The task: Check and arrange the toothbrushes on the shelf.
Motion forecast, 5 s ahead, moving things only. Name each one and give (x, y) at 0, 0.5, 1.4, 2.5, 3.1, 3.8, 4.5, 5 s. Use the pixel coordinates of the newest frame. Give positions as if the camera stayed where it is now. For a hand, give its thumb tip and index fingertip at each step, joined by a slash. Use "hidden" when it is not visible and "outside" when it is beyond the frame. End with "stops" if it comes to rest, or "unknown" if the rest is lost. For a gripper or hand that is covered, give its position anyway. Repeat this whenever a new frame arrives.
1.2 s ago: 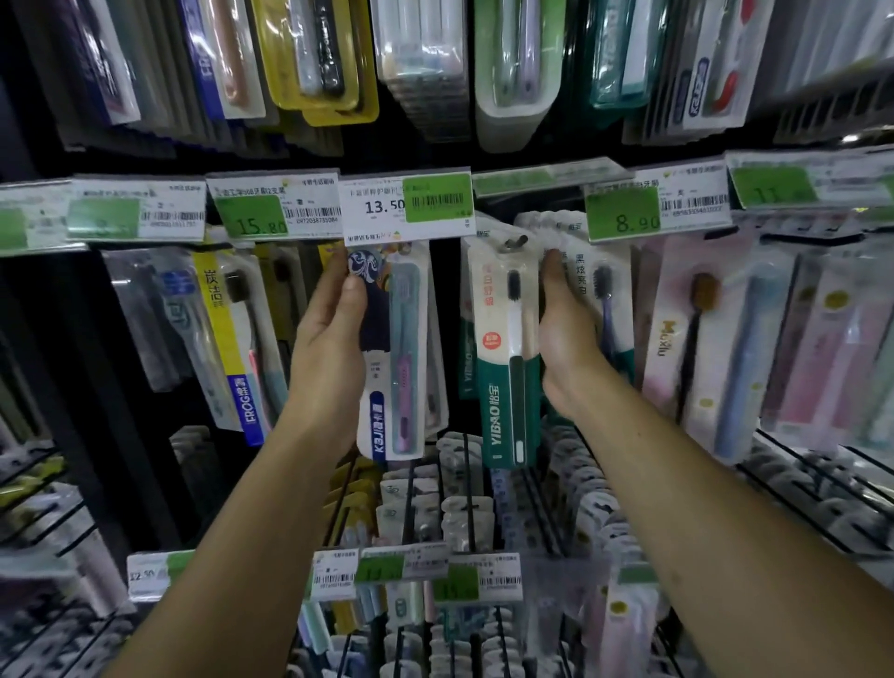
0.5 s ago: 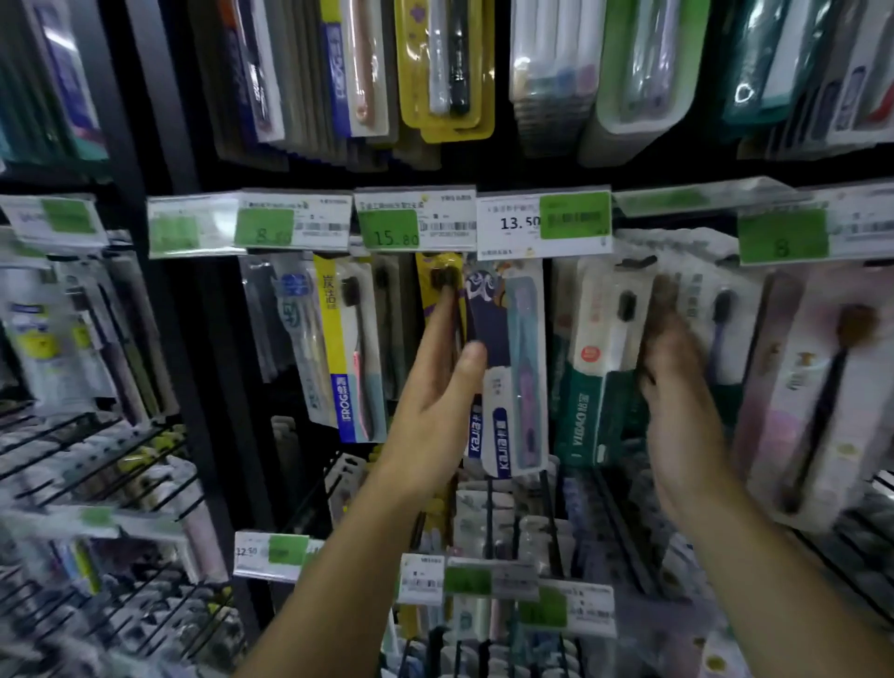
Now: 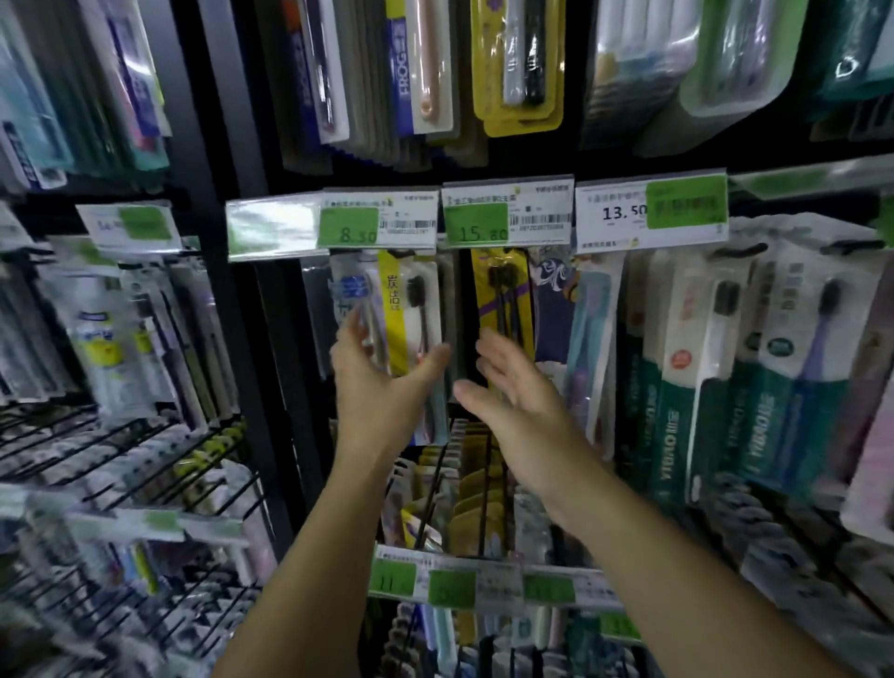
yellow twin pack of gray toothbrushes: (504, 310) (503, 315) (496, 343) (499, 556) (439, 451) (515, 385) (494, 383) (503, 357)
left hand: (443, 340)/(364, 305) (435, 351)/(388, 302) (446, 346)/(403, 322) (497, 640)/(493, 546) (392, 415)/(408, 396) (412, 315)/(398, 303) (405, 332)/(416, 344) (406, 340)/(418, 346)
right hand: (445, 374)/(476, 318) (498, 296)/(544, 287) (518, 290)/(501, 286) (507, 343)/(514, 324) (509, 335)/(528, 301) (537, 393)/(526, 389) (518, 358)/(511, 353) (520, 351)/(517, 370)

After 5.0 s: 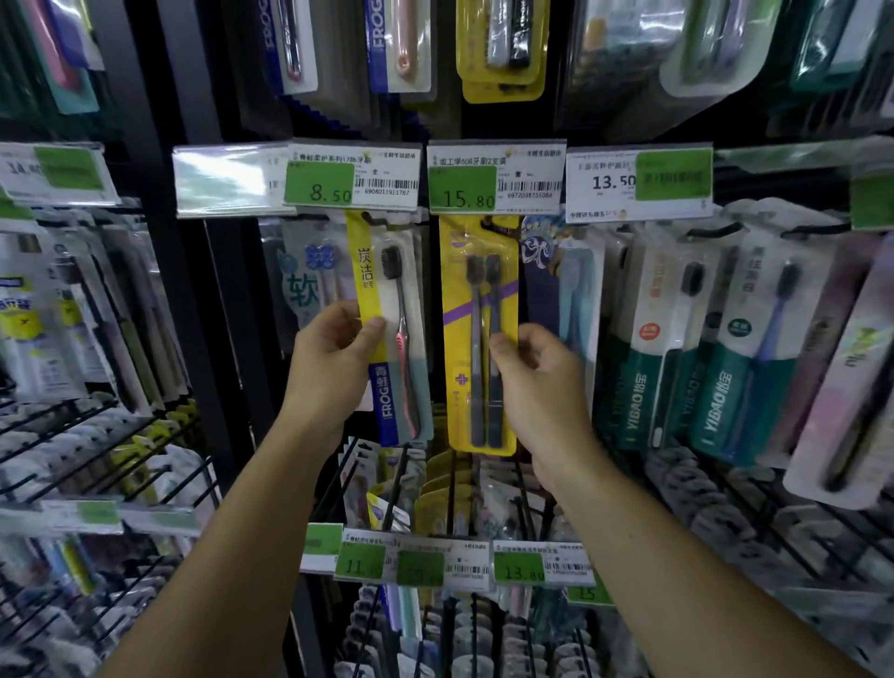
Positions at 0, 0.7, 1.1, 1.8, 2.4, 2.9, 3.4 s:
yellow and white FROG toothbrush pack: (393, 328) (384, 329) (378, 323) (371, 330) (399, 336) (396, 333) (385, 326)
clear soft toothbrush pack with teal lettering: (316, 294) (316, 294) (316, 294) (310, 317) (306, 335) (330, 324) (322, 318)
left hand: (377, 315)/(391, 320) (365, 355)/(375, 348) (335, 391)/(333, 385) (327, 330)/(343, 348) (283, 344)/(302, 355) (305, 359)/(323, 364) (329, 398)/(316, 388)
right hand: (496, 328)/(492, 347) (504, 369)/(501, 393) (470, 429)/(507, 377) (387, 350)/(389, 346) (423, 348)/(415, 365) (421, 357)/(414, 359) (390, 391)/(419, 358)

